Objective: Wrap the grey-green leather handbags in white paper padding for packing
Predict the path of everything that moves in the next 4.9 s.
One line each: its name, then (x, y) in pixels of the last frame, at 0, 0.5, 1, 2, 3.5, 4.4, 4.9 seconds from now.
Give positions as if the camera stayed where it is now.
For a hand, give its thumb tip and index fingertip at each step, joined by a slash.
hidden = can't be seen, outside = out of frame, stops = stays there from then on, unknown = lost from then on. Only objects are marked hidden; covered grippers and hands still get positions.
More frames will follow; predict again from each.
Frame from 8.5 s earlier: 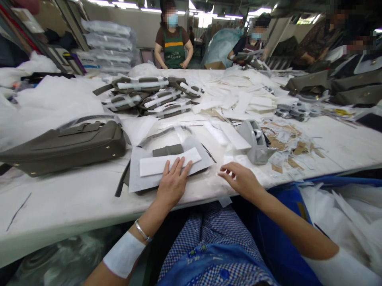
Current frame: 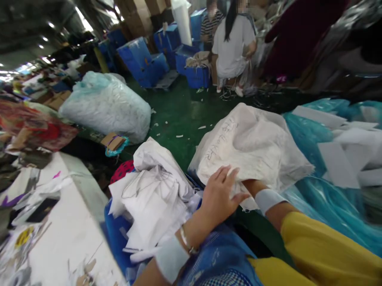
large white woven sack: (251, 151) (257, 153) (236, 153) (237, 159) (130, 265) stops
tied bundle of white foam sleeves: hidden hidden (235, 158) (226, 164) outside (106, 235) (123, 216)
single white foam sleeve: hidden hidden hidden hidden hidden (163, 230) (157, 238)
left hand: (246, 193)/(237, 168) (212, 129)/(213, 133) (182, 153)/(182, 156) (182, 160)/(183, 161) (128, 277)/(139, 263) outside/(136, 279) outside

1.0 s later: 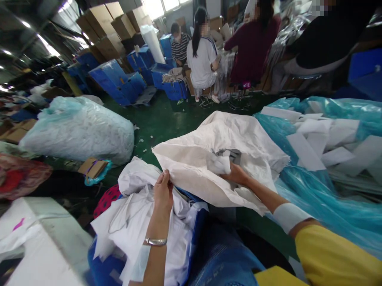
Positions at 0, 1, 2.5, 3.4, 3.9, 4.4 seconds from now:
large white woven sack: (221, 159) (223, 164) outside outside outside hidden
tied bundle of white foam sleeves: (222, 163) (215, 170) outside outside (111, 258) outside
single white foam sleeve: hidden hidden hidden (163, 261) (157, 273) outside
left hand: (169, 171)/(169, 172) (169, 177)/(172, 178) outside outside outside unknown
right hand: (221, 174)/(222, 163) (225, 160)/(226, 161) outside (91, 261)/(106, 252) (128, 256)/(114, 248) outside

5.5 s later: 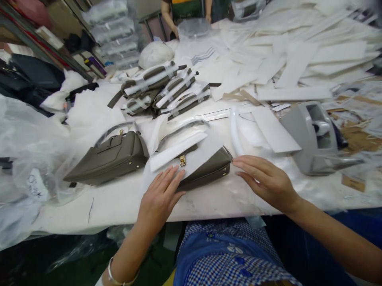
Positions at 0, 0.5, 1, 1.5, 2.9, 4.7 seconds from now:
grey-green handbag with white paper cover: (188, 163) (179, 184) (171, 174) (170, 173) (175, 180) (183, 174)
flat white padding strip: (178, 151) (178, 151) (178, 151) (178, 151) (184, 172) (185, 170)
left hand: (182, 191)/(184, 171) (173, 194)/(177, 173) (174, 187)/(181, 174) (187, 195)/(186, 179) (184, 194)/(184, 182) (184, 176)/(191, 175)
right hand: (241, 174)/(233, 163) (207, 180)/(189, 164) (208, 176)/(188, 169) (197, 180)/(191, 172) (189, 181)/(181, 168) (237, 150)/(238, 138)

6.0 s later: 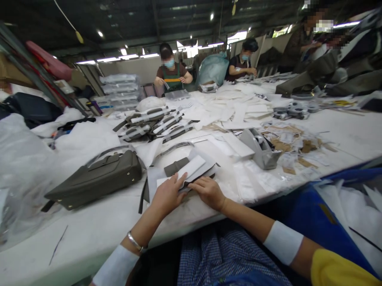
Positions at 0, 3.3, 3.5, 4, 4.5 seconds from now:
grey-green handbag with white paper cover: (178, 173) (179, 182) (175, 176) (174, 175) (186, 179)
flat white padding strip: (181, 173) (174, 182) (177, 168) (177, 168) (187, 176)
left hand: (184, 192)/(186, 174) (173, 191)/(185, 181) (174, 187)/(177, 170) (176, 182)/(176, 164) (191, 192)/(197, 177)
right hand: (194, 189)/(187, 187) (201, 187)/(193, 186) (220, 196)/(214, 192) (207, 202)/(202, 183) (214, 214)/(210, 199)

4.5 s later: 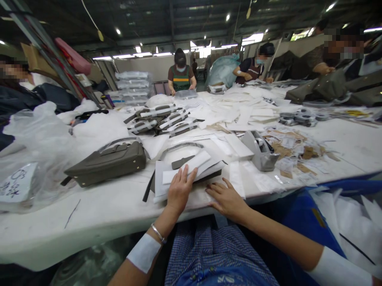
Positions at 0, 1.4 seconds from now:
right hand: (208, 204)/(206, 191) (212, 175)/(201, 169)

